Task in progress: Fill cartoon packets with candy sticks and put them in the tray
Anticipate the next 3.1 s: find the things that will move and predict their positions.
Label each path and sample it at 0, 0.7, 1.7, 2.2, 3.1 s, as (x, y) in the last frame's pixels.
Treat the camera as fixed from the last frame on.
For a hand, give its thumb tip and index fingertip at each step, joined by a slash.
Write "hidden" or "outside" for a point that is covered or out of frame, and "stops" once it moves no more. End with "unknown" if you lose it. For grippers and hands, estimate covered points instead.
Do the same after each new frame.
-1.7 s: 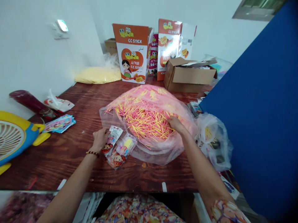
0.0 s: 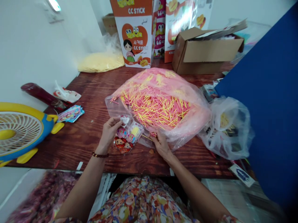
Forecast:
cartoon candy packet: (122, 134) (137, 146) (141, 144) (143, 140) (142, 128)
bunch of pink candy sticks: (153, 134) (152, 126) (165, 116) (153, 125) (146, 123)
left hand: (123, 121)/(121, 121) (148, 133)/(145, 136) (150, 131)/(147, 137) (150, 127)/(151, 129) (141, 119)/(145, 118)
right hand: (152, 135)/(150, 135) (153, 128)/(154, 130) (166, 112)/(162, 112) (155, 120)/(153, 109) (153, 118)/(153, 121)

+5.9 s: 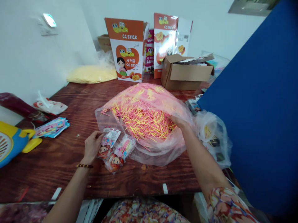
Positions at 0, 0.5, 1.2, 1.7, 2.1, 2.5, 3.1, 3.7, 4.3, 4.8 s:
cartoon candy packet: (108, 142) (107, 143) (111, 148) (121, 157) (125, 160) (130, 160) (131, 156) (133, 156) (136, 146) (132, 144)
bunch of pink candy sticks: hidden (148, 136) (144, 146) (146, 139) (151, 131) (153, 134) (148, 132) (151, 130) (141, 139) (136, 140)
left hand: (103, 135)/(103, 136) (103, 134)/(103, 132) (112, 136)/(110, 135) (125, 142)/(123, 144) (131, 145)/(128, 147) (138, 144)/(134, 146) (138, 144)/(136, 150) (139, 142)/(139, 147) (141, 137)/(142, 137) (136, 131)/(138, 132)
right hand: (163, 113)/(163, 113) (146, 140)/(145, 141) (142, 148)/(140, 149) (144, 138)/(142, 142) (148, 129)/(152, 133) (150, 131)/(149, 132) (146, 134)/(148, 137) (147, 130)/(142, 133) (143, 131)/(137, 127) (142, 131)/(136, 125)

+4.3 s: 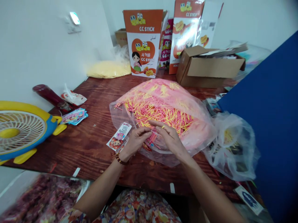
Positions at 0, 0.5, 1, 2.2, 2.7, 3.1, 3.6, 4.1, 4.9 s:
cartoon candy packet: (148, 141) (145, 138) (141, 137) (142, 140) (143, 140) (144, 139) (144, 141) (142, 141) (128, 145)
bunch of pink candy sticks: (152, 136) (147, 135) (147, 131) (146, 132) (147, 132) (147, 131) (146, 130) (143, 131) (131, 133)
single yellow candy stick: hidden hidden hidden (150, 129) (151, 128) (151, 128) (168, 113) hidden hidden
left hand: (152, 133)/(153, 133) (148, 127)/(150, 128) (145, 125)/(147, 125) (149, 136)/(149, 135) (148, 136)/(149, 136) (148, 135)/(149, 134) (149, 138)/(149, 132) (148, 138)/(146, 135) (130, 136)/(129, 132)
right hand: (155, 127)/(149, 123) (154, 128)/(148, 121) (154, 127)/(155, 131) (153, 122)/(156, 128) (153, 127)/(153, 128) (153, 127)/(154, 128) (171, 104)/(172, 105) (144, 133)/(148, 134) (136, 132)/(143, 135)

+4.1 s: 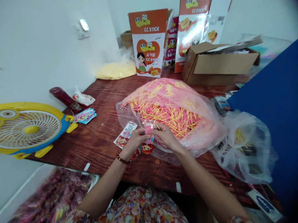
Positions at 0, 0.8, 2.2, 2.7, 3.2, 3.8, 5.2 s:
cartoon candy packet: (148, 139) (134, 142) (137, 144) stops
cartoon candy packet: (125, 135) (125, 135) (125, 135) (125, 135) (128, 132) (128, 134) (147, 146)
bunch of pink candy sticks: (149, 129) (137, 131) (142, 138) stops
bunch of yellow candy sticks: hidden hidden hidden hidden hidden (172, 128) (163, 138)
left hand: (153, 136)/(152, 134) (136, 134)/(135, 130) (128, 130)/(125, 126) (128, 129)/(126, 125) (125, 127)/(124, 128) (122, 125)/(120, 123) (140, 134)/(138, 133)
right hand: (150, 131)/(154, 132) (142, 130)/(149, 133) unknown

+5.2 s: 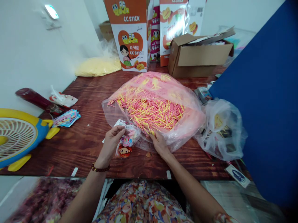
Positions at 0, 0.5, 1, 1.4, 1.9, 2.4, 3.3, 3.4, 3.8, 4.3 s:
cartoon candy packet: (126, 141) (126, 142) (127, 143) (131, 145) (136, 149) (136, 148) (141, 138) (142, 136) (136, 133) (122, 139)
bunch of yellow candy sticks: (152, 132) (154, 134) (154, 138) (158, 133) (151, 128) (165, 119) (146, 130) (147, 128) (141, 125) (123, 131)
left hand: (126, 130)/(125, 129) (126, 131)/(125, 131) (129, 132)/(129, 132) (135, 133)/(133, 134) (145, 136)/(142, 140) (143, 135)/(144, 140) (145, 126)/(146, 128) (145, 126)/(146, 126) (140, 123)/(143, 123) (119, 126)/(121, 126)
right hand: (150, 133)/(147, 135) (151, 137)/(149, 136) (151, 137)/(149, 138) (155, 130)/(153, 130) (150, 130)/(152, 134) (164, 114)/(162, 115) (148, 127)/(144, 118) (149, 128)/(146, 118) (149, 123)/(151, 125) (129, 125)/(130, 127)

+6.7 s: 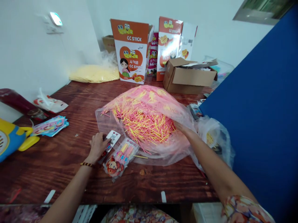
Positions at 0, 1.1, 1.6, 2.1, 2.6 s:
cartoon candy packet: (110, 142) (103, 153) (105, 153) (114, 174) (122, 176)
bunch of pink candy sticks: hidden (165, 128) (148, 153) (152, 147) (141, 149)
left hand: (109, 138)/(106, 137) (105, 136)/(104, 138) (102, 135)/(104, 134) (111, 135)/(108, 134) (125, 151)/(122, 153)
right hand: (173, 123)/(170, 123) (162, 121)/(164, 125) (145, 153)/(144, 150) (148, 148)/(146, 148) (138, 156)/(135, 157)

